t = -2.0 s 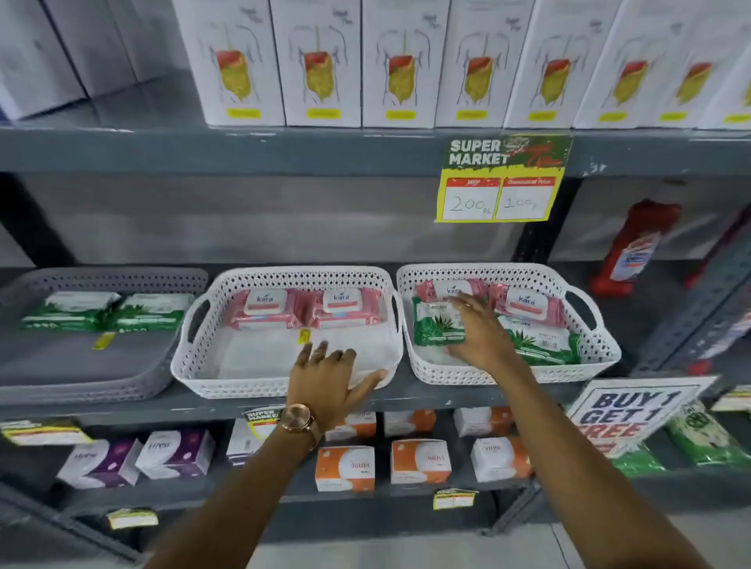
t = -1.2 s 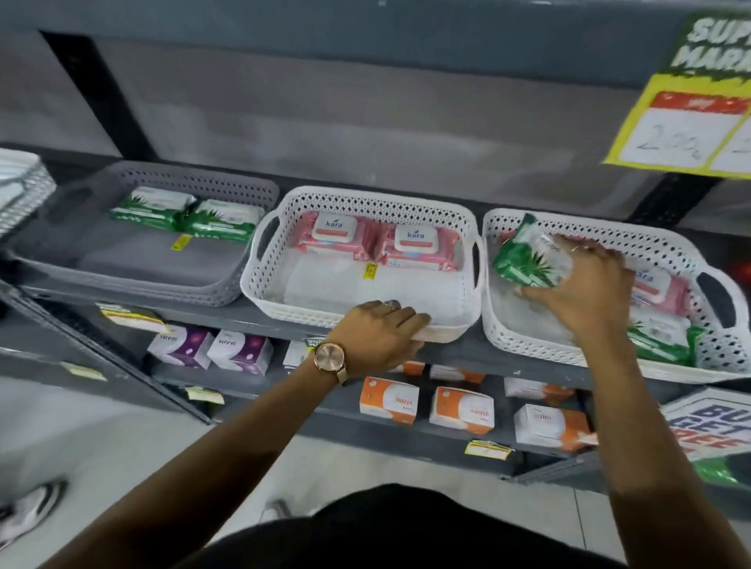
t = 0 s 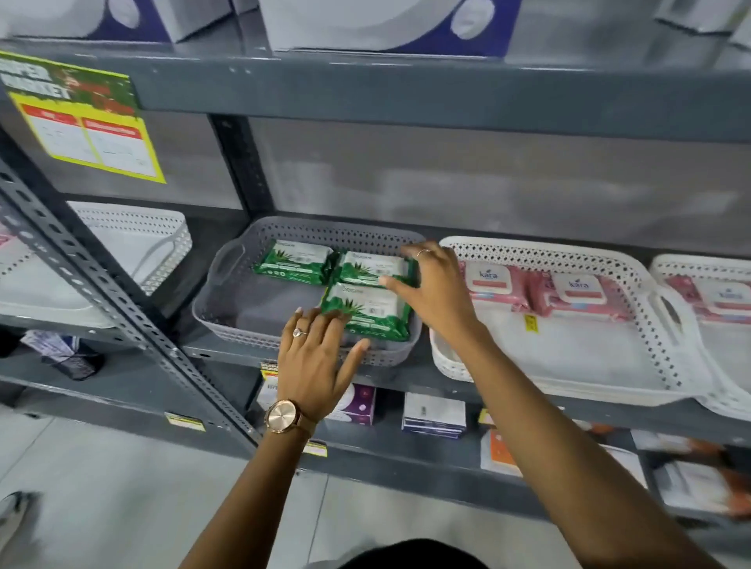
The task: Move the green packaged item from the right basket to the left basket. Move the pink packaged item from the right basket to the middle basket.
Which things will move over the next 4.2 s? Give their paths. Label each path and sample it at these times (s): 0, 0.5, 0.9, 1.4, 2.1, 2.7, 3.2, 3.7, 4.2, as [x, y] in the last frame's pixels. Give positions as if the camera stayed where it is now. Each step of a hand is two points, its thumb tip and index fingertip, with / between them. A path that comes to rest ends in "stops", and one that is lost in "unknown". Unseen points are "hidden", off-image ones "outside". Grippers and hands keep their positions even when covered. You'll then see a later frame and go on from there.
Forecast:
green wipes pack: outside outside outside outside [451, 271] [274, 299] stops
pink Kara wipes pack: [716, 298] [716, 298] [716, 298] [716, 298] [716, 298] [716, 298] [716, 298] [716, 298] [710, 314]
left hand: [362, 336]/[345, 326] [622, 385]/[580, 367] [723, 404]/[642, 403] [701, 398]/[638, 390] [335, 334]/[319, 335] [253, 336]/[237, 310] [330, 334]/[311, 307] [589, 366]/[553, 349] [588, 361]/[539, 351]
right hand: [381, 279]/[405, 249] [678, 310]/[682, 277] outside outside [429, 287]/[458, 238] [244, 303]/[274, 263] [407, 264]/[415, 245] [720, 306]/[736, 275] [699, 342]/[714, 294]

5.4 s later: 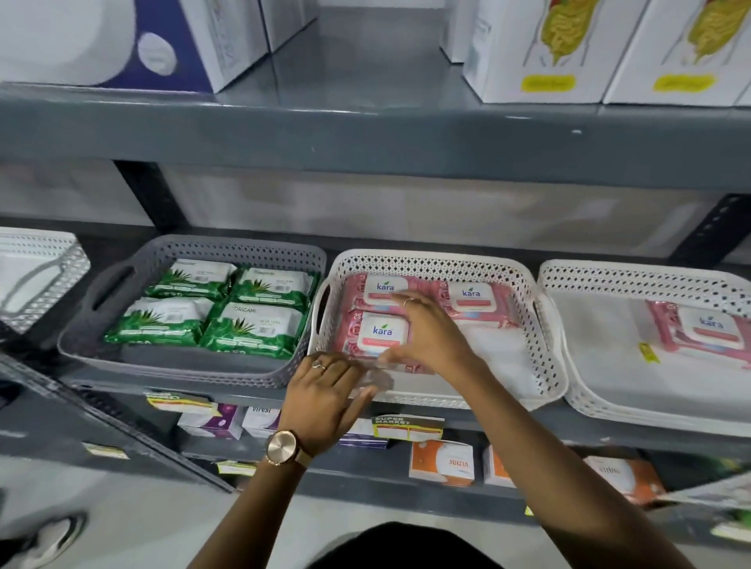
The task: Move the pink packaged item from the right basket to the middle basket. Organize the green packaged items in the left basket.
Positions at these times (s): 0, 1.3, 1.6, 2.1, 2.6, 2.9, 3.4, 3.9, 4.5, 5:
green wipes pack: [253, 328] [253, 328] [253, 328] [253, 328] [253, 328] [253, 328] [253, 328] [253, 328] [235, 329] [241, 336]
green wipes pack: [160, 320] [160, 320] [160, 320] [160, 320] [160, 320] [160, 320] [160, 320] [160, 320] [180, 320] [176, 328]
pink Kara wipes pack: [380, 336] [392, 341] [392, 341] [388, 341] [385, 354] stops
pink Kara wipes pack: [704, 331] [652, 364] [602, 308] [470, 340] [477, 359] [471, 356] [477, 357] stops
left hand: [370, 379]/[359, 371] [485, 390]/[450, 390] [485, 400]/[456, 398] [414, 360]/[409, 324] [406, 367]/[412, 336] [403, 364]/[408, 336] [419, 314]/[411, 278] [417, 310]/[412, 277] [167, 323]/[179, 312] [164, 338]/[176, 315]
right hand: [378, 358]/[390, 292] [655, 397]/[658, 346] [593, 350]/[610, 278] [459, 371]/[458, 304] [469, 382]/[465, 333] [447, 366]/[454, 323] [438, 308]/[445, 279] [440, 302]/[446, 279] [231, 328]/[243, 309] [228, 344]/[244, 326]

